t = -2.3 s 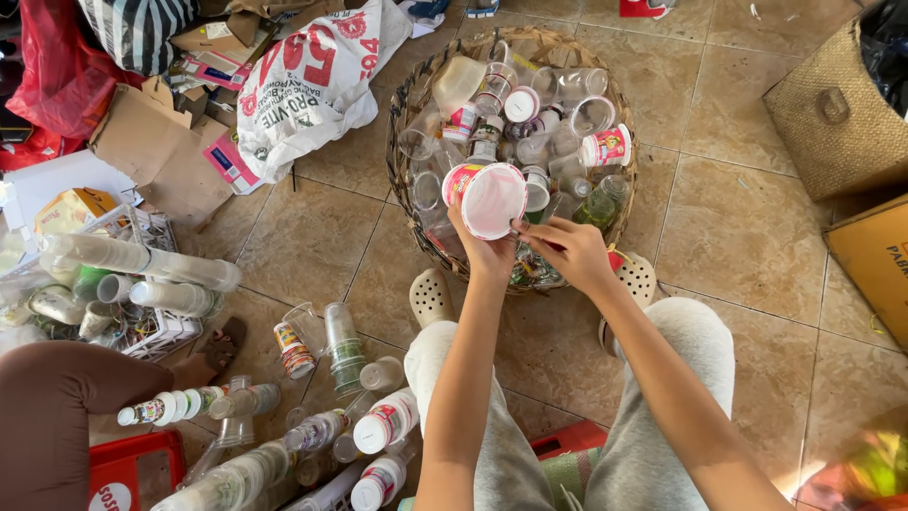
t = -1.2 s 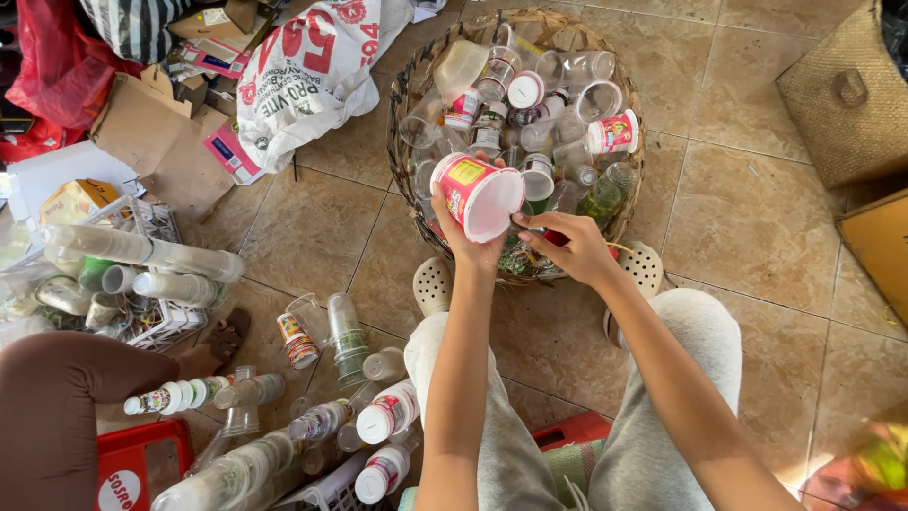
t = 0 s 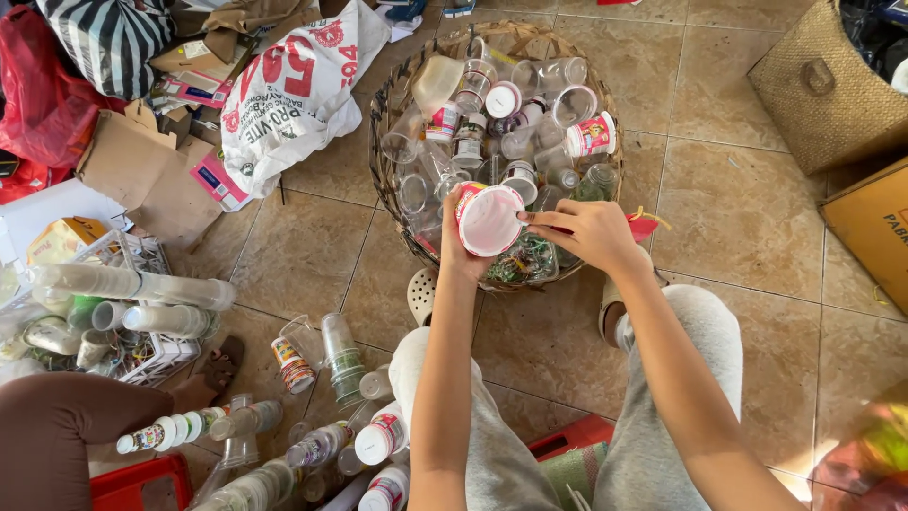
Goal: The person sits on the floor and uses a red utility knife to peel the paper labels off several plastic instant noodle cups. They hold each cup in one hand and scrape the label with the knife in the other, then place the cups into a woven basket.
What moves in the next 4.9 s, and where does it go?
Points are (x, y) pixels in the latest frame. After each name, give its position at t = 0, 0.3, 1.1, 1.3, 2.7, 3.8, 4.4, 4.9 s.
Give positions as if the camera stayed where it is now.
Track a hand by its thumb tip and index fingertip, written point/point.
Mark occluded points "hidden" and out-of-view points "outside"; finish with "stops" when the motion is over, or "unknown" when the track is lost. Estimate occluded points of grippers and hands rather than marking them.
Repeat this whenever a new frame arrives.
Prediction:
pink and white instant noodle cup: (487, 217) (502, 232) (510, 224) (510, 222) (528, 234) (512, 206) (506, 207) (497, 209)
red utility knife: (585, 224) (607, 208) (579, 214) (579, 216) (584, 222) (552, 225) (558, 215) (537, 229)
left hand: (454, 182)/(483, 192) (481, 191)/(502, 206) (491, 184)/(509, 199) (493, 184)/(511, 199) (516, 194)/(508, 210) (497, 195)/(521, 192) (496, 201)/(500, 197) (488, 197)/(477, 206)
right hand: (534, 225)/(525, 221) (562, 198)/(555, 190) (546, 208)/(551, 178) (547, 211)/(550, 179) (553, 214)/(553, 200) (519, 206)/(515, 196) (531, 194)/(522, 197) (503, 223)/(502, 224)

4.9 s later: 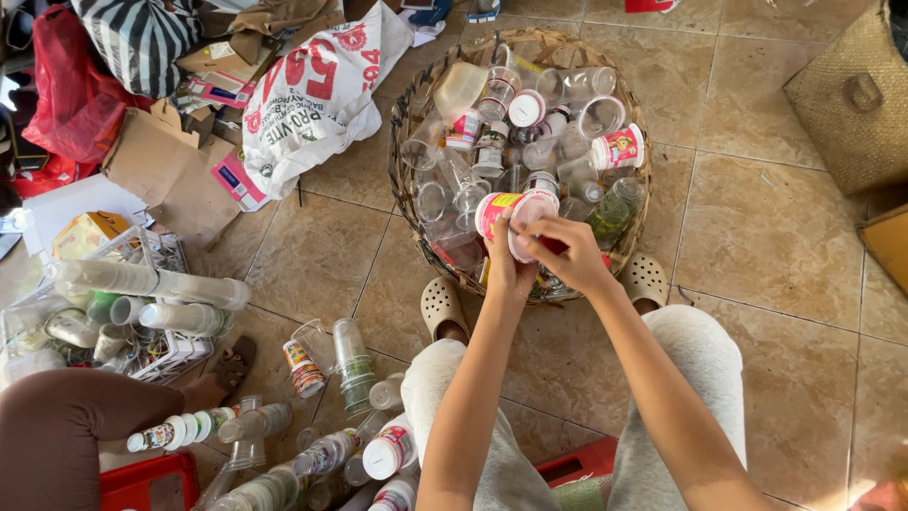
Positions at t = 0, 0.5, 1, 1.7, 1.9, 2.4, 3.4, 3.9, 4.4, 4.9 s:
pink and white instant noodle cup: (514, 221) (516, 223) (517, 227) (520, 227) (520, 225) (522, 219) (525, 212) (525, 210) (511, 211) (530, 254)
red utility knife: (555, 246) (554, 246) (556, 240) (558, 246) (565, 257) (560, 268) (568, 264) (580, 269) (596, 239) (648, 223)
left hand: (505, 209)/(493, 217) (502, 213)/(493, 224) (527, 219)/(496, 227) (536, 216)/(504, 222) (545, 219)/(500, 218) (553, 224)/(482, 199) (559, 220)/(478, 193) (553, 217)/(478, 194) (482, 196)/(502, 197) (512, 215)/(531, 229)
right hand: (519, 238)/(519, 239) (521, 236)/(522, 240) (559, 211)/(552, 218) (557, 214)/(549, 221) (569, 204)/(559, 215) (566, 207)/(555, 210) (579, 202)/(566, 202) (575, 208)/(564, 206) (564, 221)/(558, 222) (619, 200)/(612, 202)

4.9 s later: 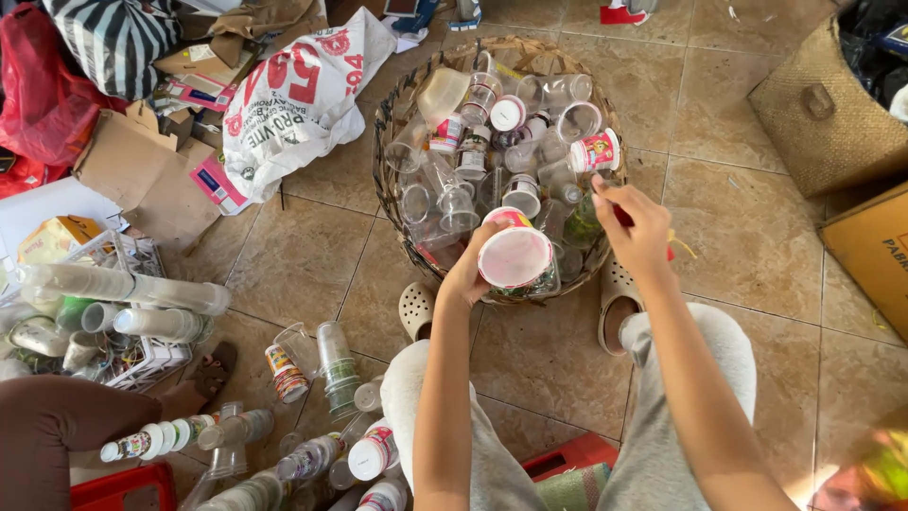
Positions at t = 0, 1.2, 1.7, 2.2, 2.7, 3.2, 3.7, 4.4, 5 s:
pink and white instant noodle cup: (514, 251) (491, 202) (476, 203) (483, 200) (471, 222) (440, 239) (463, 203) (458, 212) (463, 213)
red utility knife: (626, 219) (591, 218) (611, 224) (637, 233) (609, 244) (593, 262) (535, 257) (539, 257) (542, 248)
left hand: (495, 214)/(514, 227) (468, 196)/(488, 200) (498, 197)/(432, 196) (499, 207)/(445, 176) (503, 230)/(455, 188) (451, 243)/(392, 219) (433, 205)/(462, 193) (422, 206)/(457, 195) (426, 197)/(461, 193)
right hand: (598, 197)/(591, 199) (563, 198)/(559, 191) (584, 194)/(589, 166) (619, 187)/(622, 163) (589, 200)/(595, 166) (585, 203)/(585, 166) (515, 245)/(501, 211) (512, 268)/(513, 262) (519, 257)/(522, 257)

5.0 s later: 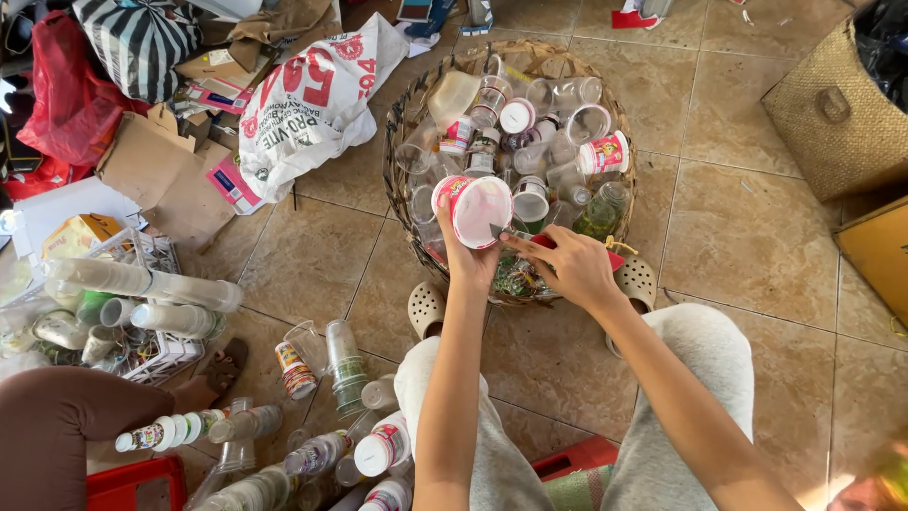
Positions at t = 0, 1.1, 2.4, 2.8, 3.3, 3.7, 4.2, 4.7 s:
pink and white instant noodle cup: (474, 210) (494, 220) (512, 224) (512, 227) (516, 232) (517, 230) (524, 218) (506, 216)
red utility knife: (552, 246) (596, 240) (563, 253) (560, 252) (568, 253) (574, 242) (572, 249) (564, 248)
left hand: (438, 193)/(472, 190) (468, 191)/(494, 202) (499, 210)/(520, 216) (500, 220)/(516, 222) (514, 221)/(504, 226) (523, 218)/(506, 220) (526, 213)/(506, 206) (504, 212)/(493, 209)
right hand: (529, 254)/(531, 254) (563, 228)/(551, 200) (520, 251)/(505, 239) (525, 253)/(508, 244) (538, 237)/(519, 224) (550, 221)/(537, 202) (540, 230)/(530, 213) (539, 226)/(527, 211)

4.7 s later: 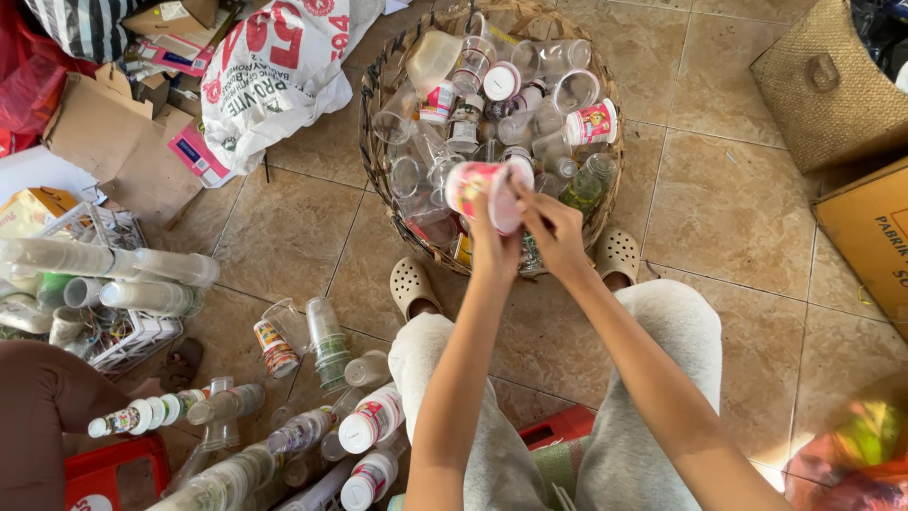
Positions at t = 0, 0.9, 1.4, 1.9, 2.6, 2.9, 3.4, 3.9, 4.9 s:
pink and white instant noodle cup: (488, 193) (460, 180) (464, 194) (450, 190) (460, 187) (456, 183) (459, 189) (454, 190) (443, 197)
red utility knife: (548, 226) (544, 226) (579, 201) (546, 238) (556, 231) (550, 230) (582, 204) (546, 227) (559, 224)
left hand: (486, 189)/(476, 186) (427, 177)/(459, 172) (435, 178)/(461, 178) (421, 179)/(447, 176) (434, 178)/(457, 177) (432, 174)/(457, 175) (441, 171)/(454, 184) (439, 171)/(451, 178) (416, 179)/(436, 186)
right hand: (522, 203)/(510, 187) (509, 226)/(493, 211) (552, 176)/(543, 155) (516, 234)/(500, 223) (523, 223)/(505, 210) (516, 221)/(500, 206) (555, 179)/(542, 160) (511, 225)/(495, 208) (532, 219)/(526, 186)

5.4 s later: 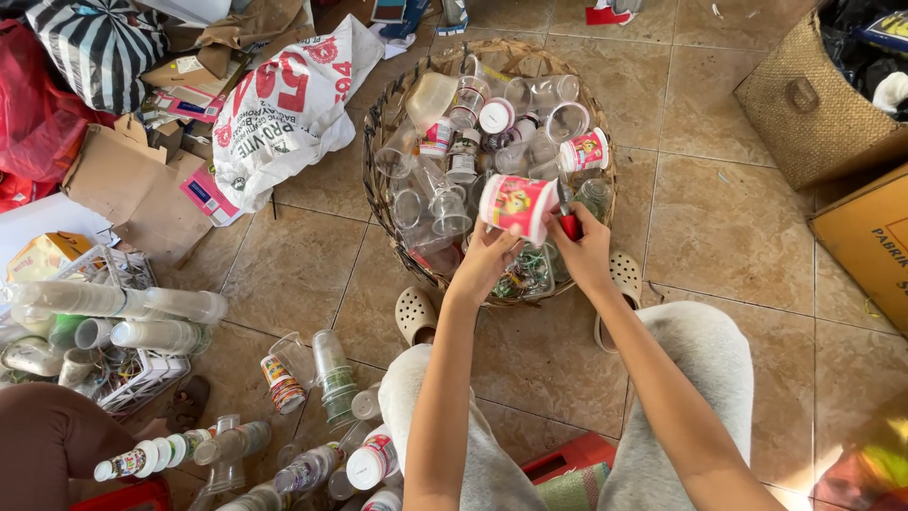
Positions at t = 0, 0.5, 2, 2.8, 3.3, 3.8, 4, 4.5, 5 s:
pink and white instant noodle cup: (519, 207) (531, 219) (542, 206) (541, 217) (529, 262) (525, 208) (529, 236) (564, 242) (527, 241)
red utility knife: (570, 224) (578, 243) (592, 243) (581, 260) (578, 268) (587, 227) (573, 225) (570, 283) (574, 277)
left hand: (521, 229)/(496, 201) (491, 203)/(510, 201) (385, 225)/(434, 170) (384, 233)/(424, 181) (385, 240)/(423, 196) (393, 234)/(430, 185) (400, 236)/(434, 187) (447, 230)/(444, 198) (410, 230)/(458, 187)
right hand: (544, 219)/(552, 218) (560, 216)/(562, 212) (570, 204)/(581, 204) (552, 215)/(562, 212) (526, 245)/(538, 228) (552, 218)/(564, 210) (540, 228)/(549, 215) (544, 232)/(547, 220) (557, 227)/(553, 212)

